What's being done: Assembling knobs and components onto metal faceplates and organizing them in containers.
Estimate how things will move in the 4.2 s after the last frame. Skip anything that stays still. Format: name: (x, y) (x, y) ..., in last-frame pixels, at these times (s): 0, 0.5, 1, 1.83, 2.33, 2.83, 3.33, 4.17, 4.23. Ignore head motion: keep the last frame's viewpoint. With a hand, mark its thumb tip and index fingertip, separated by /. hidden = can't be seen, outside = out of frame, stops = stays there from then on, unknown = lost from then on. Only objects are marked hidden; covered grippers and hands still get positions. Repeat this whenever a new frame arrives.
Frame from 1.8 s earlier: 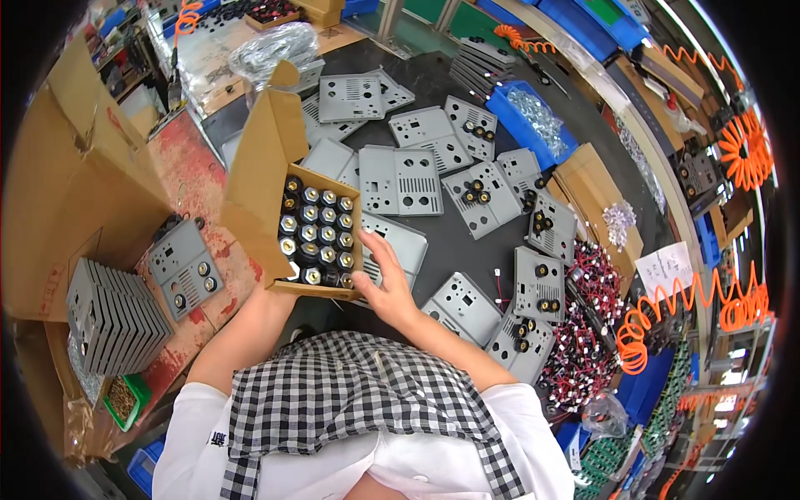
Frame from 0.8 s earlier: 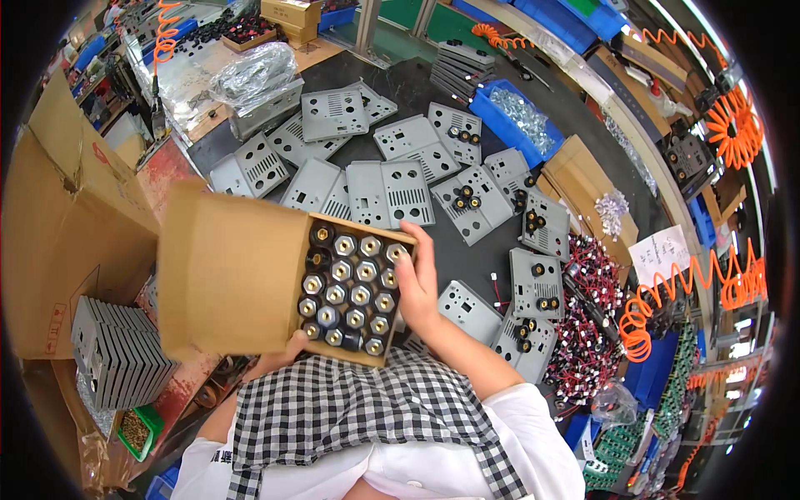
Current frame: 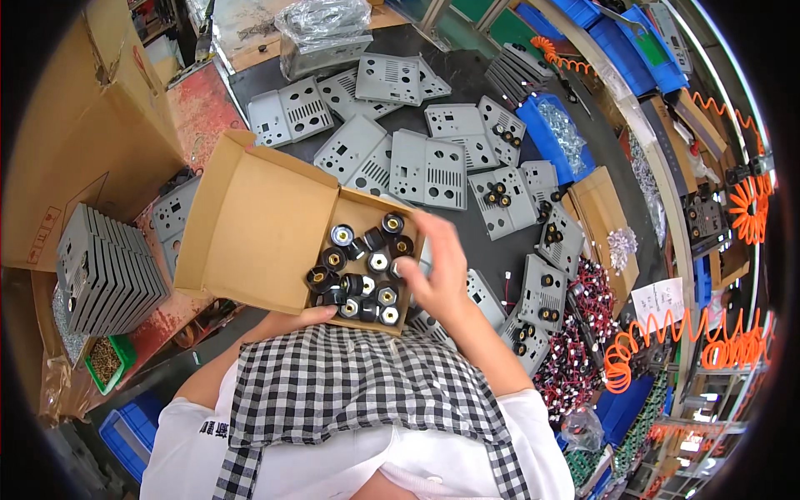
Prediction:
small cardboard box with hinged lid: (310, 244) (288, 251) (273, 255) (287, 252) (295, 241) (288, 245) (268, 245) stops
first handful of black knobs: hidden (348, 239) (413, 254) (412, 262) stops
second handful of black knobs: hidden hidden hidden (346, 269) (346, 257) (405, 188) (433, 177) stops
left hand: (334, 314)/(334, 286) (315, 320)/(310, 291) (304, 310)/(302, 289) (315, 318)/(309, 292) (318, 307)/(315, 288) (304, 291)/(312, 280) (307, 298)/(307, 278) (300, 301)/(298, 281) (301, 301)/(298, 280)
right hand: (398, 256)/(418, 214) (335, 258)/(339, 230) (403, 262)/(410, 240) (357, 284)/(343, 261) (346, 285)/(339, 252) (398, 193)/(401, 172) (362, 232)/(353, 201) (322, 262)/(310, 239) (320, 261)/(309, 239)

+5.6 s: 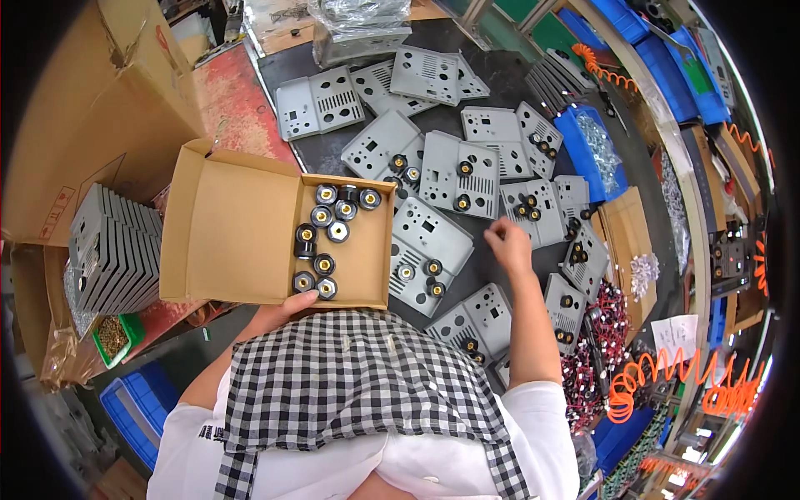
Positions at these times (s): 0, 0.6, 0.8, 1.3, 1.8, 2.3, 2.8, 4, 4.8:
small cardboard box with hinged lid: (285, 234) (294, 240) (303, 235) (319, 224) (299, 213) (304, 214) (269, 226) (262, 212) (247, 205)
fourth handful of black knobs: hidden (358, 211) (362, 216) (390, 224) (518, 154) (503, 152) stops
fifth handful of black knobs: hidden hidden hidden hidden hidden (345, 195) (321, 210) (315, 96) (315, 96)
sixth handful of black knobs: hidden hidden hidden hidden hidden hidden hidden (297, 218) (367, 82)
pair of black knobs: hidden hidden hidden hidden hidden hidden (295, 274) (289, 263) (279, 245)
left hand: (316, 294)/(317, 274) (319, 304)/(320, 278) (322, 307)/(319, 284) (328, 284)/(331, 270) (319, 267)/(328, 254) (332, 284)/(329, 250) (295, 282)/(299, 262) (284, 267)/(284, 249) (263, 242)/(274, 238)
right hand: (486, 235)/(492, 232) (370, 243)/(351, 222) (379, 254)/(365, 229) (392, 260)/(384, 231) (513, 145)/(522, 147) (364, 234)/(336, 196) (318, 237)/(316, 208) (303, 233)/(286, 211) (352, 97)/(363, 84)

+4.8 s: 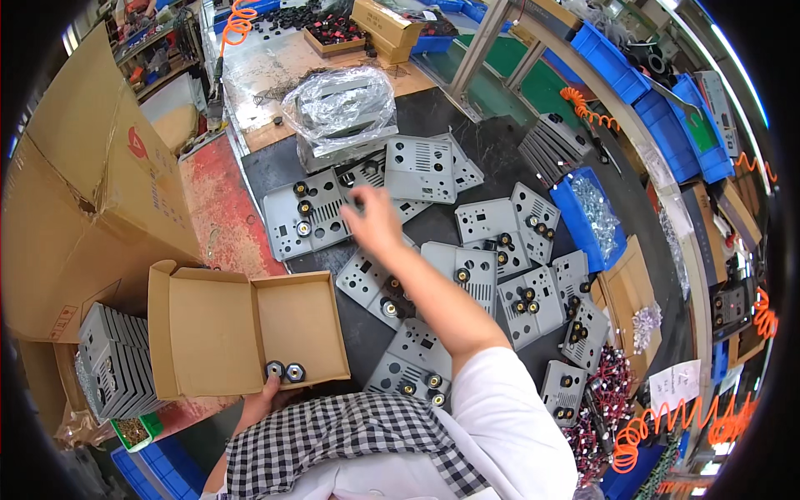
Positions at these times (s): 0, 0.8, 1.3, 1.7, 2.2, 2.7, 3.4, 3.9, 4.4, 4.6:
small cardboard box with hinged lid: (250, 332) (251, 313) (240, 307) (293, 286) (455, 315) (484, 349) (503, 369) (487, 368) (424, 336) (307, 365)
pair of black knobs: (285, 371) (294, 340) (427, 165) (427, 175) stops
single black knob: hidden hidden hidden hidden hidden hidden hidden hidden (516, 279) (458, 195)
left hand: (270, 372)/(279, 359) (265, 358)/(277, 345) (256, 348)/(273, 347) (293, 334)/(309, 325) (453, 356)/(450, 354) (481, 372)/(473, 353) (509, 384)/(503, 365) (492, 379)/(489, 364) (409, 380)/(405, 374) (308, 408)/(309, 399)
right hand: (340, 217)/(350, 200) (303, 345)/(289, 326) (416, 167)/(430, 165) (575, 288)/(579, 285) (704, 368)/(707, 367) (726, 352)/(731, 353) (744, 319)/(740, 319) unknown

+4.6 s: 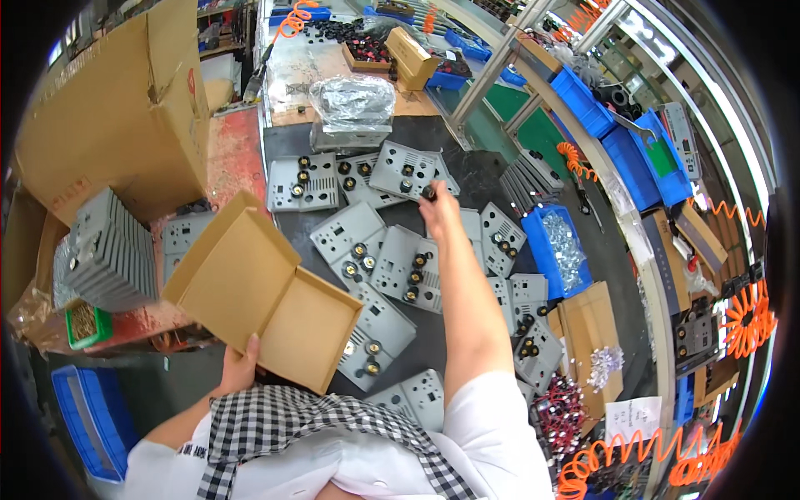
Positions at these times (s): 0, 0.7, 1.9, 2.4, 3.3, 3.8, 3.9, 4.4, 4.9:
small cardboard box with hinged lid: (265, 297) (241, 246) (50, 413) hidden hidden hidden hidden hidden hidden
blue crate marked ZB with white liner: hidden hidden (127, 485) (127, 485) (127, 485) (127, 485) (127, 485) (136, 480) (142, 475)
left hand: (253, 336)/(257, 334) (211, 262)/(217, 255) (65, 428)/(65, 418) unknown
right hand: (440, 180)/(429, 181) (315, 281)/(314, 276) (242, 317)/(235, 312) (200, 326)/(197, 319) (63, 338)/(62, 336) (84, 390)/(81, 387) (97, 403)/(90, 400) (113, 401)/(115, 408) (115, 405)/(115, 410)

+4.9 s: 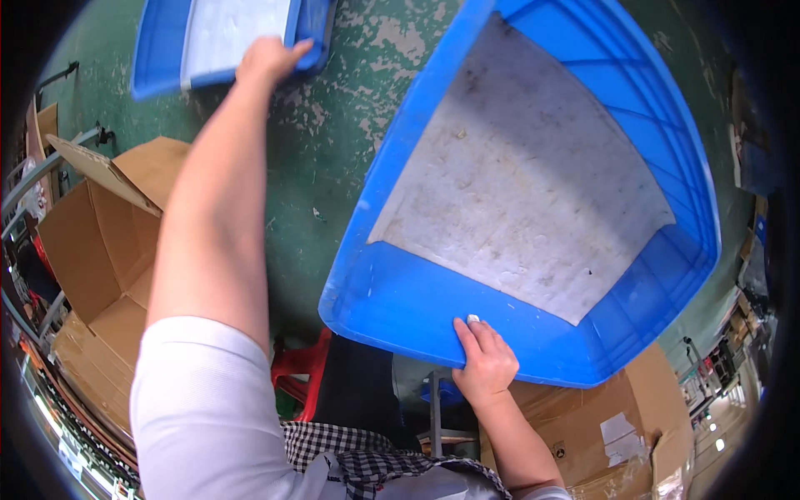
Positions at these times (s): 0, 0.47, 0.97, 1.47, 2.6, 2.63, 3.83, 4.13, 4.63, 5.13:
blue crate marked ZB with white liner: (231, 37) (223, 2) hidden outside outside outside outside outside outside (509, 478)
blue crate with stained gray liner: (525, 194) (538, 190) (489, 451) stops
left hand: (307, 46)/(273, 58) (210, 7)/(192, 30) outside (285, 466)/(288, 474) (370, 440)/(430, 407) (370, 442)/(430, 408) (289, 461)/(320, 441) (300, 449)/(327, 438) (310, 421)/(324, 408) (326, 429)/(335, 416)
right hand: (462, 354)/(458, 321) (461, 343)/(459, 318) (616, 449)/(693, 436) (488, 474)/(516, 452) (571, 439)/(573, 424) (572, 440)/(572, 423) (451, 479)/(450, 473) (458, 475)/(455, 472) (486, 474)/(484, 469) (419, 495)/(438, 491)

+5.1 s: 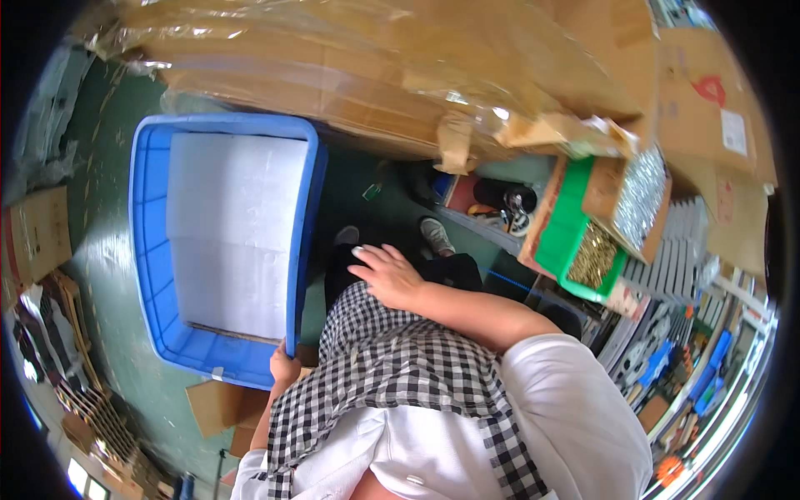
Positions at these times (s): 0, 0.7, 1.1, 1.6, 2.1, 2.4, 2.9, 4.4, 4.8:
blue crate marked ZB with white liner: (225, 244) (282, 296) (304, 281) (349, 255) (477, 314) (477, 314) hidden hidden hidden
left hand: (296, 352)/(287, 342) (287, 259)/(254, 240) (296, 281)/(291, 253) (352, 297)/(342, 258) (349, 312)/(326, 293) (447, 296)/(442, 285) (637, 336)/(640, 334) (615, 342)/(611, 348) (617, 365)/(614, 370)
right hand: (371, 289)/(354, 268) (557, 338)/(558, 331) (546, 325)/(543, 318) (546, 323)/(545, 316) (551, 332)/(548, 327) (552, 353)/(549, 349) (491, 404)/(485, 404) (469, 382)/(461, 377) (474, 386)/(466, 382)

